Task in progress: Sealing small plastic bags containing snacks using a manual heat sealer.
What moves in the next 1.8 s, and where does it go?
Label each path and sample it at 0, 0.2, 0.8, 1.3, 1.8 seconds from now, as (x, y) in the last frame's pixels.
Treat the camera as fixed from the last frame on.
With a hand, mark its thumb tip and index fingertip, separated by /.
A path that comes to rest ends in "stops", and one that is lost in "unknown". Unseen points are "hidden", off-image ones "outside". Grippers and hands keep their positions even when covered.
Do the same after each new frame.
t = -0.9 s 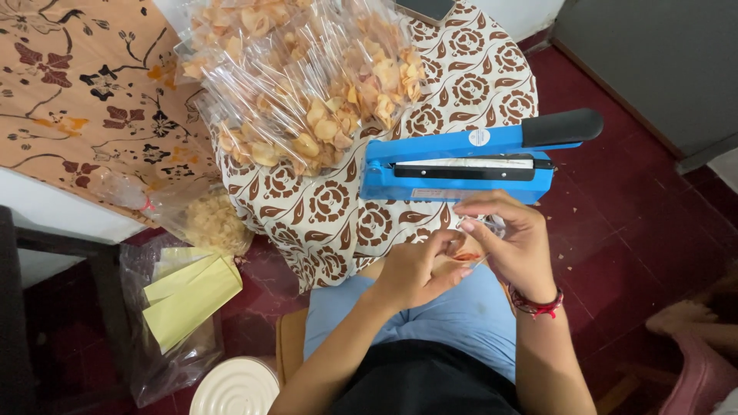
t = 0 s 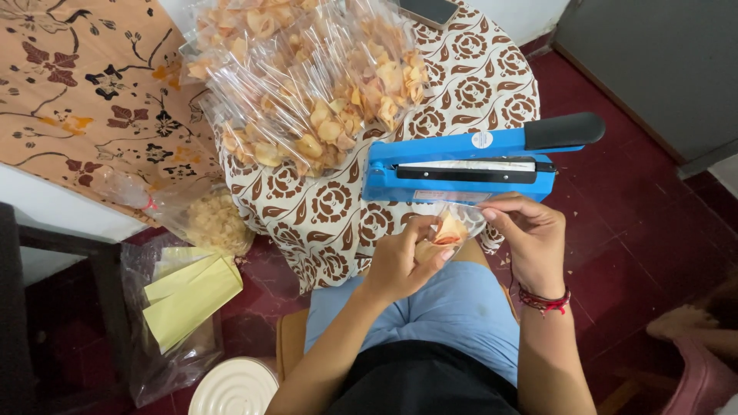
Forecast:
small clear plastic bag of chips: (447, 234) (448, 234) (448, 236) (449, 235) (535, 186)
left hand: (447, 253)/(436, 223) (448, 252)/(437, 222) (448, 256)/(437, 228) (451, 255)/(438, 224) (444, 228)/(411, 163)
right hand: (482, 212)/(483, 207) (482, 212)/(484, 212) (484, 216)/(489, 212) (476, 230)/(481, 217) (529, 208)/(527, 194)

